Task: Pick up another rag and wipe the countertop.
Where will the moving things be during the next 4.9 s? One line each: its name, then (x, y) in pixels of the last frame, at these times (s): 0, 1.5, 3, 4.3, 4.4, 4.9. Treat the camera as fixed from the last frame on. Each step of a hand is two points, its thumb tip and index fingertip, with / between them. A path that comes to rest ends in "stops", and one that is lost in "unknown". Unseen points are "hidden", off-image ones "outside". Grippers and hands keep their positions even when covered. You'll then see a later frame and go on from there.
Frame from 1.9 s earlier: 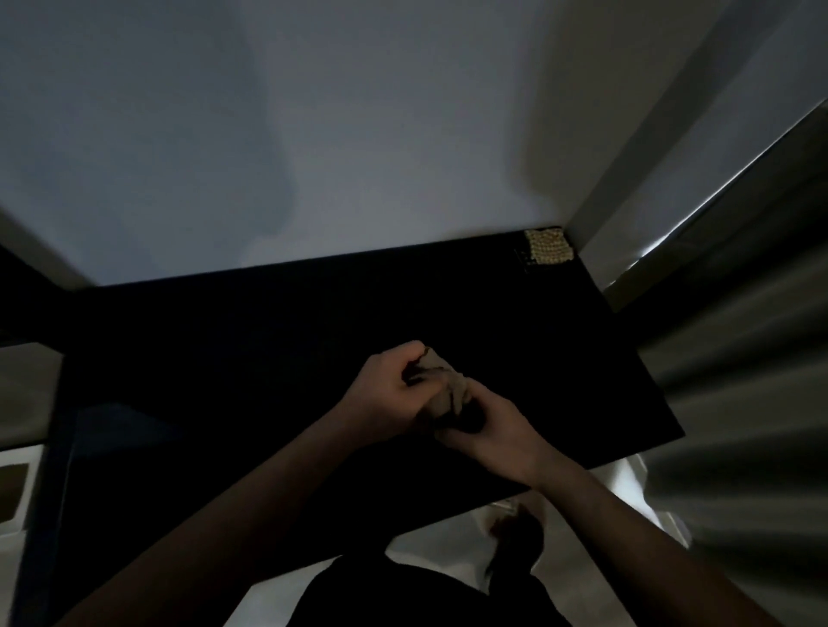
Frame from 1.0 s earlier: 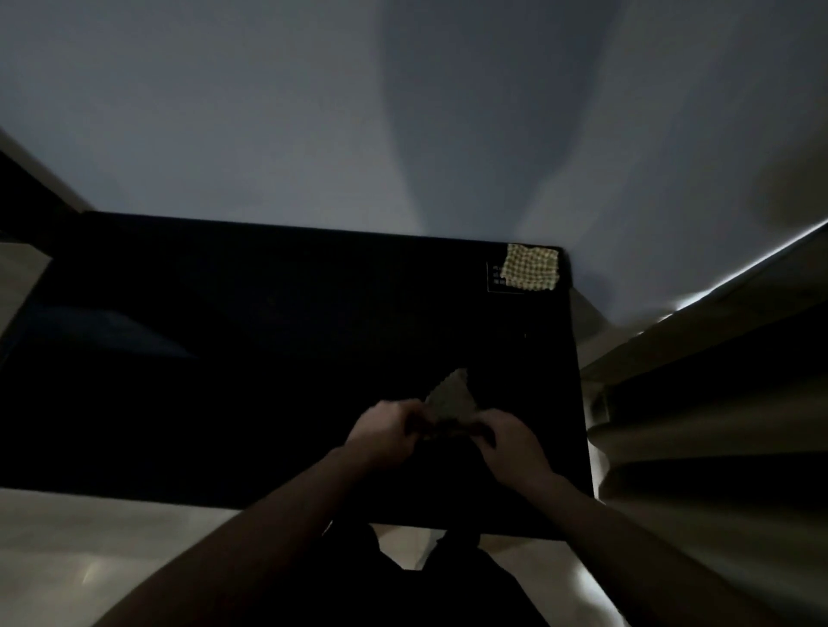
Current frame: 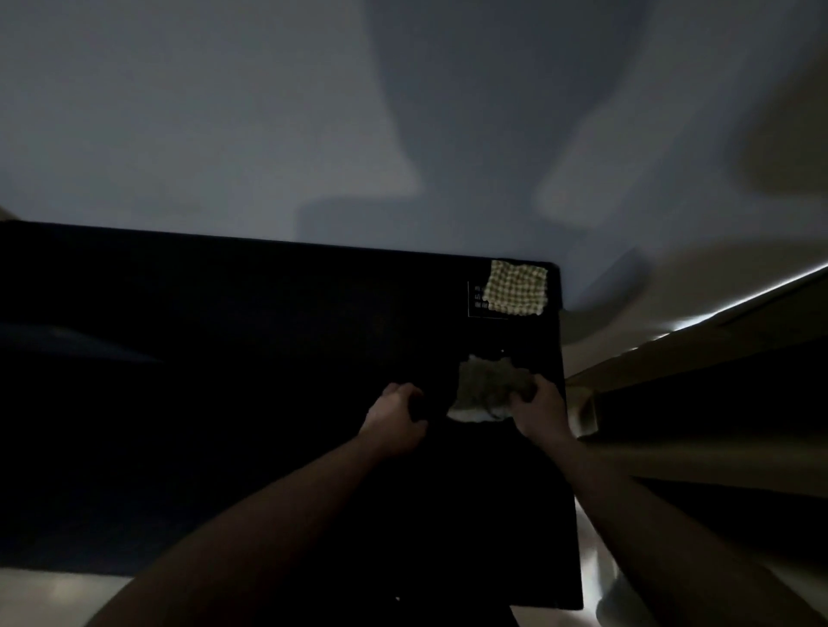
gray rag: (490, 389) (529, 355) stops
yellow checkered rag: (516, 288) (402, 428) outside outside outside (127, 429)
left hand: (424, 425)/(417, 397) (277, 453)/(290, 405) outside outside outside outside
right hand: (511, 398)/(519, 385) (375, 443)/(394, 420) outside outside outside (77, 446)/(123, 422)

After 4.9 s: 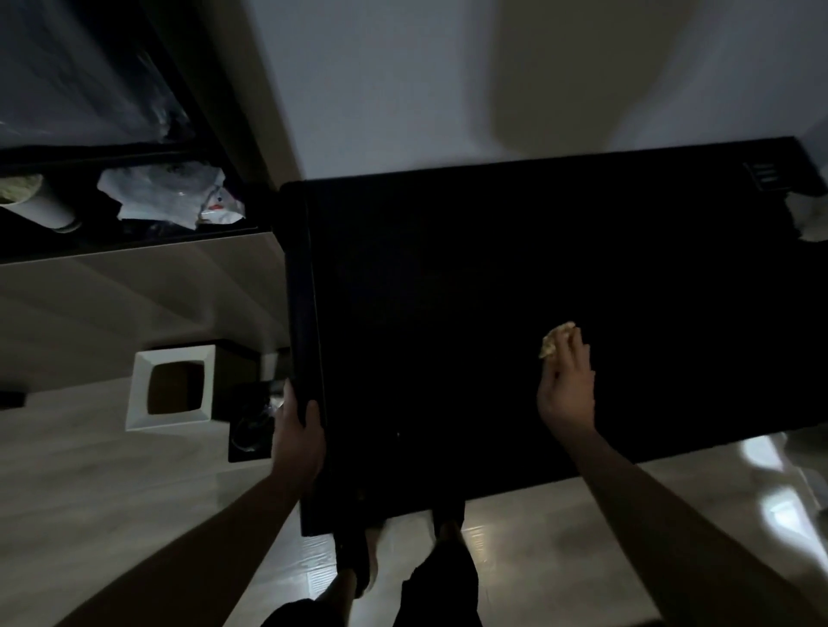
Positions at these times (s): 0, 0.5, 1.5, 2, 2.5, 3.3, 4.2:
yellow checkered rag: (560, 343) (351, 418) (318, 336) (501, 216) (309, 275) (374, 227) (619, 198)
left hand: (312, 399)/(291, 375) (310, 400)/(294, 376) (309, 388)/(287, 366) (310, 382)/(287, 364) (307, 387)/(283, 363) (309, 385)/(285, 362) (444, 318)/(415, 294)
right hand: (550, 361)/(558, 335) (359, 446)/(341, 398) (323, 354)/(305, 330) (495, 231)/(501, 209) (316, 296)/(301, 269) (373, 247)/(365, 224) (620, 213)/(618, 197)

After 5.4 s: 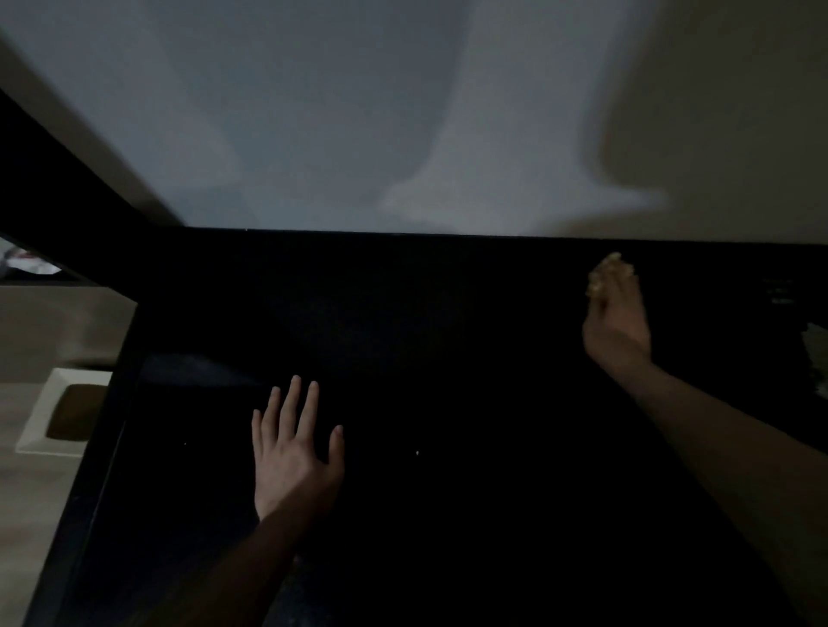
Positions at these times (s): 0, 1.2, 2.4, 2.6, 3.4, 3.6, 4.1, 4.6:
yellow checkered rag: (609, 277) (709, 284) (752, 352) (665, 452) (774, 525) (571, 598) (567, 373) outside
left hand: (337, 429)/(310, 387) (526, 415)/(498, 343) (518, 423)/(493, 344) (516, 423)/(491, 344) (432, 532)/(405, 476) (407, 567)/(377, 507) (337, 587)/(318, 518) (266, 622)/(253, 549)
right hand: (600, 294)/(607, 281) (695, 297)/(709, 276) (737, 371)/(731, 343) (659, 487)/(642, 440) (749, 562)/(750, 516) outside/(550, 584) (555, 394)/(552, 355) outside

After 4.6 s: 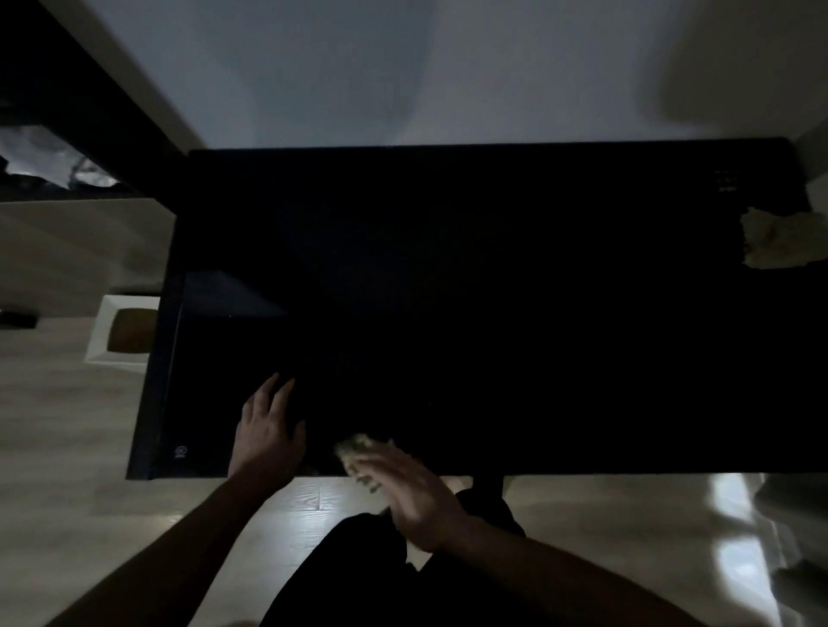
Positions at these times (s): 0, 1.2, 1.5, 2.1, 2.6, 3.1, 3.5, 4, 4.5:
yellow checkered rag: (362, 460) (250, 272) (233, 314) (516, 375) (473, 473) (638, 403) (422, 479) (683, 402) (554, 428)
left hand: (303, 426)/(290, 382) (254, 445)/(229, 405) (254, 444)/(229, 405) (326, 437)/(318, 391) (350, 424)/(340, 377) (350, 428)/(337, 378) (352, 425)/(338, 374) (361, 427)/(351, 370) (480, 403)/(481, 357)
right hand: (374, 485)/(359, 455) (275, 290)/(242, 255) (245, 351)/(212, 326) (510, 401)/(499, 370) (485, 496)/(468, 461) (606, 417)/(618, 386) (437, 502)/(419, 478) (662, 417)/(658, 394) (579, 423)/(561, 406)

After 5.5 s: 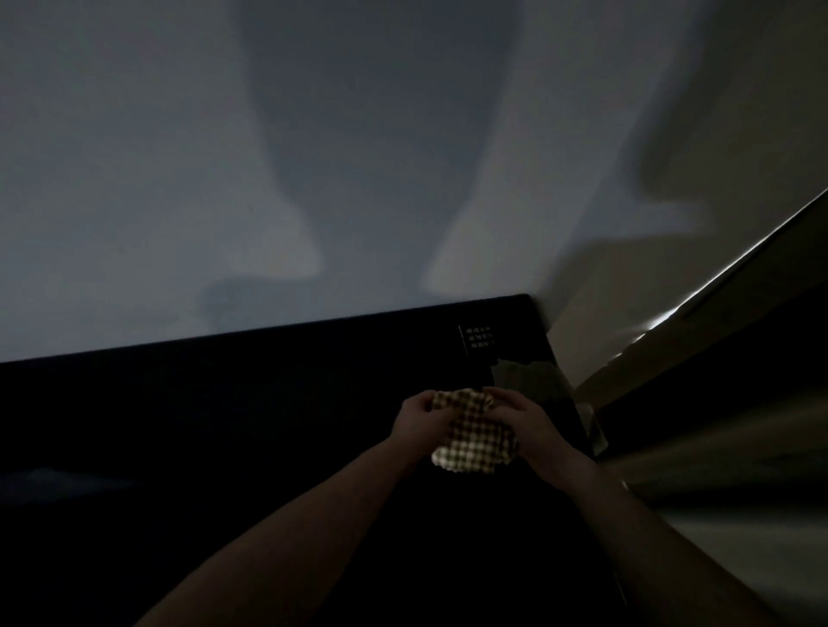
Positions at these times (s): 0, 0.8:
yellow checkered rag: (471, 430) (502, 320)
left hand: (457, 407)/(456, 403) (472, 369)/(475, 343)
right hand: (490, 407)/(481, 396) (505, 349)/(505, 331)

